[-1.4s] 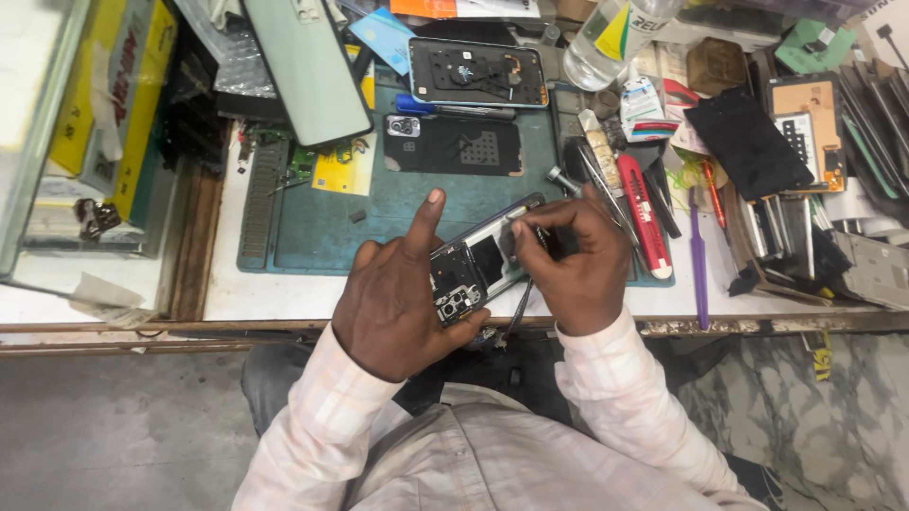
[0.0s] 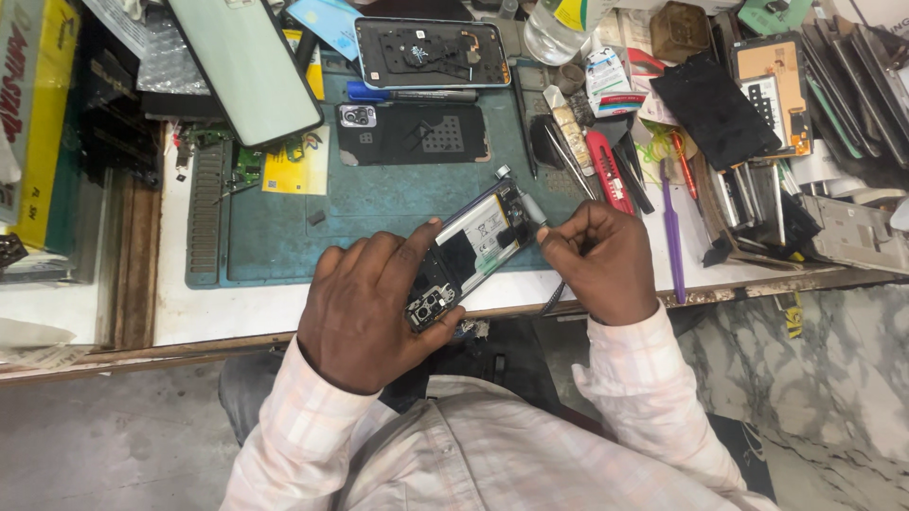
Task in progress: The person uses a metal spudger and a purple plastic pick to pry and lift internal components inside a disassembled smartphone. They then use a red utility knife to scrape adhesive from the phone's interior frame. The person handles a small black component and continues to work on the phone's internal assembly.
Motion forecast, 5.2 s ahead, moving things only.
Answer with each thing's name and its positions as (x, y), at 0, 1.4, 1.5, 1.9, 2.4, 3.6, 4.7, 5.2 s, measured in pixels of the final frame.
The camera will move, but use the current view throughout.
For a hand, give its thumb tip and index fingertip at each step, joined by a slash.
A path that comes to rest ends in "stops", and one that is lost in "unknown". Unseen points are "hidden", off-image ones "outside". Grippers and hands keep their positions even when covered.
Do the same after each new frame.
opened smartphone with exposed white battery: (466, 251) (431, 251) (436, 250) (444, 249) (444, 249) (444, 247) (394, 250) (394, 250)
small thin metal pry blade: (534, 212) (433, 221) (439, 219) (432, 229) (430, 235) (388, 284) (375, 217) (377, 221)
dark metal tweezers: (555, 295) (483, 309) (484, 305) (487, 314) hidden hidden (436, 307) (437, 311)
left hand: (455, 319)/(432, 222) (417, 321)/(331, 176) (415, 328)/(343, 187) (426, 334)/(384, 222) (438, 336)/(391, 225) (423, 342)/(387, 234) (384, 314)/(376, 189) (387, 315)/(379, 191)
right hand: (540, 235)/(558, 249) (446, 231)/(449, 222) (451, 224)/(452, 219) (447, 234)/(449, 228) (439, 247)/(451, 240) (402, 295)/(413, 281) (393, 227)/(399, 213) (391, 235)/(397, 221)

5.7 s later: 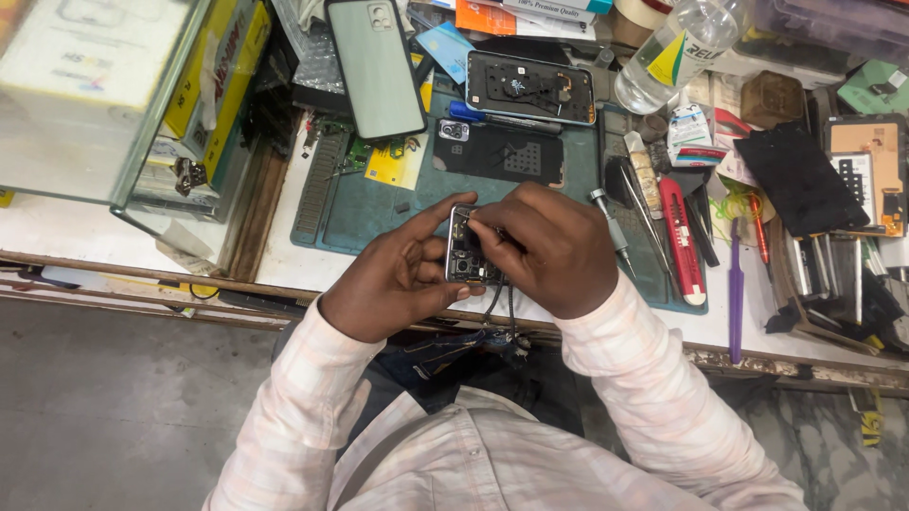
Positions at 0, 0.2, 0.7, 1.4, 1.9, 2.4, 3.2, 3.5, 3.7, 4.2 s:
opened smartphone with exposed white battery: (472, 246) (471, 246) (470, 245) (474, 240) (497, 243) (496, 244) (515, 253) (519, 253) stops
small thin metal pry blade: (467, 214) (467, 216) (463, 228) (459, 252) (457, 283) (467, 286) (518, 283) (554, 282) (571, 282) (599, 279)
dark metal tweezers: (503, 299) (502, 299) (502, 301) (500, 308) (501, 316) (501, 322) (543, 316) (578, 319) (594, 320) (625, 320)
right hand: (475, 224)/(487, 217) (477, 227)/(488, 217) (471, 239)/(485, 232) (470, 260)/(482, 245) (471, 294)/(477, 278) (486, 298)/(478, 284) (554, 289)/(534, 280) (594, 290)/(571, 280) (611, 290)/(588, 280) (640, 287)/(619, 276)

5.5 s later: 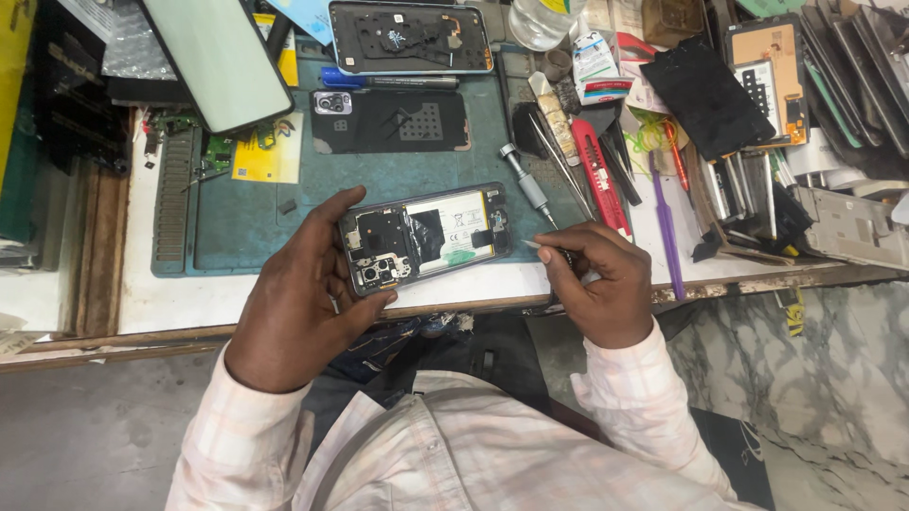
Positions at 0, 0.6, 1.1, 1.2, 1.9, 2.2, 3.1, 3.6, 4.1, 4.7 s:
small thin metal pry blade: (531, 244) (516, 247) (515, 255) (514, 249) (510, 261) (510, 257) (513, 247) (517, 240) (494, 260) (429, 293)
left hand: (388, 299)/(355, 190) (390, 302)/(362, 205) (389, 304)/(362, 205) (389, 304)/(362, 203) (389, 304)/(362, 204) (391, 303)/(361, 204) (389, 307)/(362, 208) (390, 306)/(361, 207) (406, 306)/(370, 201) (413, 310)/(410, 265)
right hand: (544, 251)/(543, 235) (536, 250)/(536, 240) (536, 257)/(532, 247) (538, 253)/(536, 244) (527, 262)/(526, 252) (529, 258)/(528, 248) (532, 251)/(533, 243) (533, 245)/(536, 234) (512, 270)/(511, 253) (455, 295)/(450, 280)

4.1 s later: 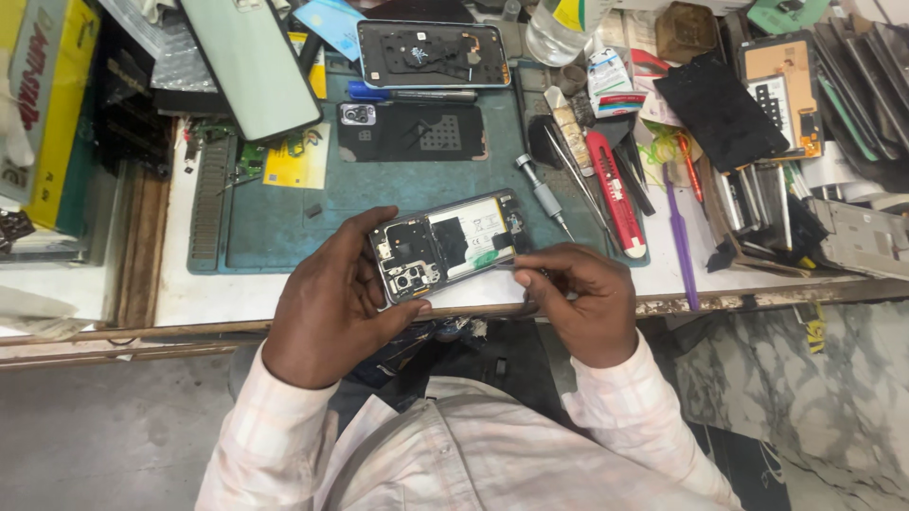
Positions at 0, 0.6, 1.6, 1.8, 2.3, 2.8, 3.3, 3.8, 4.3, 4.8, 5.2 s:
opened smartphone with exposed white battery: (449, 247) (449, 242) (447, 242) (452, 243) (464, 250) stops
small thin metal pry blade: (506, 267) (442, 297) (528, 255) (529, 227) (514, 212) (479, 225) (489, 229) (506, 215) (538, 193) (473, 225) (464, 229)
dark metal tweezers: hidden hidden (529, 290) (539, 285) (533, 286) (515, 295) (515, 292) (522, 282) (540, 274) (512, 286) (487, 296)
left hand: (421, 309)/(389, 208) (428, 312)/(426, 269) (399, 288)/(412, 246) (399, 303)/(372, 186) (424, 331)/(405, 218) (436, 334)/(414, 228) stops
right hand: (523, 277)/(522, 261) (467, 300)/(463, 286) (536, 253)/(537, 245) (544, 240)/(547, 222) (521, 228)/(522, 212) (495, 232)/(501, 219) (501, 225)/(507, 213) (518, 211)/(522, 198) (547, 196)/(550, 184) (487, 238)/(491, 227) (474, 237)/(478, 228)

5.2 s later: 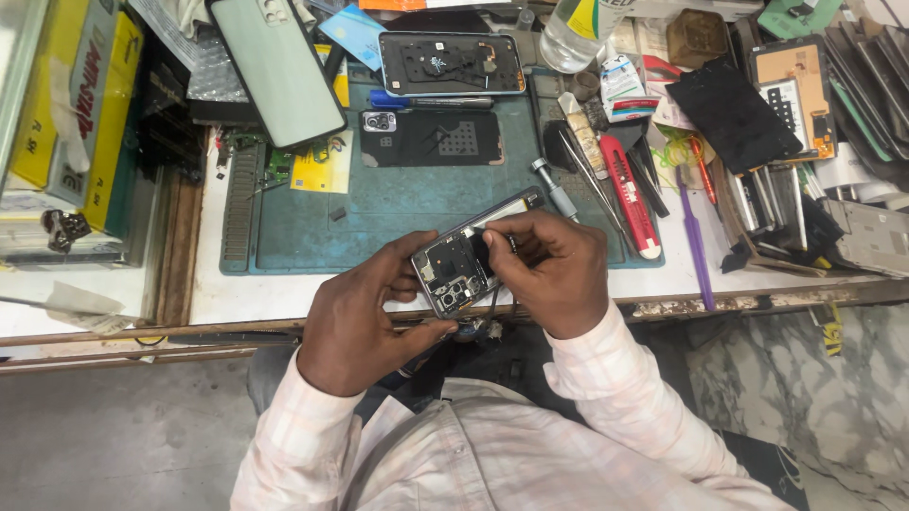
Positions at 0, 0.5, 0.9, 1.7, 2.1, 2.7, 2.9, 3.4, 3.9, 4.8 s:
small thin metal pry blade: (479, 230) (519, 216) (754, 239) hidden hidden hidden hidden hidden hidden hidden
dark metal tweezers: (501, 295) (526, 282) hidden hidden hidden hidden hidden hidden hidden hidden
red utility knife: (629, 196) (629, 196) (629, 196) (629, 196) (642, 191) (602, 248) (594, 248) (579, 250) (548, 271) (472, 315)
right hand: (488, 237)/(492, 229) (528, 212)/(532, 202) (772, 255)/(778, 252) (637, 208)/(651, 200) (636, 227)/(661, 205) (593, 259)/(598, 205) (584, 258)/(585, 205) (570, 264)/(573, 210) (537, 285)/(543, 232) (473, 337)/(469, 270)

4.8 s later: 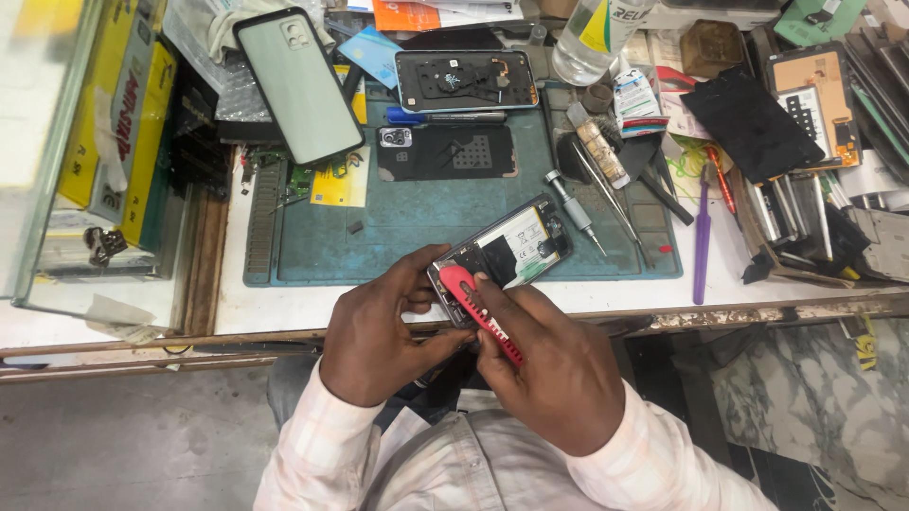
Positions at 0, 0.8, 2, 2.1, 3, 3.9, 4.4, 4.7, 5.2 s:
opened smartphone with exposed white battery: (498, 258) (494, 265) (496, 263) (496, 261) (496, 261) (496, 258) (496, 262) (468, 263) (473, 267)
red utility knife: (486, 321) (508, 338) (509, 335) (509, 335) (532, 313) (637, 280) (681, 280) (643, 309) (610, 300)
left hand: (469, 340)/(439, 246) (461, 340)/(438, 246) (458, 331)/(432, 235) (458, 330)/(431, 236) (461, 331)/(434, 236) (474, 337)/(434, 237) (470, 326)/(439, 237) (442, 322)/(415, 233) (456, 323)/(417, 242)
right hand: (487, 342)/(482, 278) (514, 357)/(477, 301) (524, 355)/(485, 310) (528, 355)/(485, 312) (571, 339)/(532, 299) (626, 291)/(642, 247) (665, 292)/(691, 241) (610, 292)/(618, 271) (576, 285)/(586, 256)

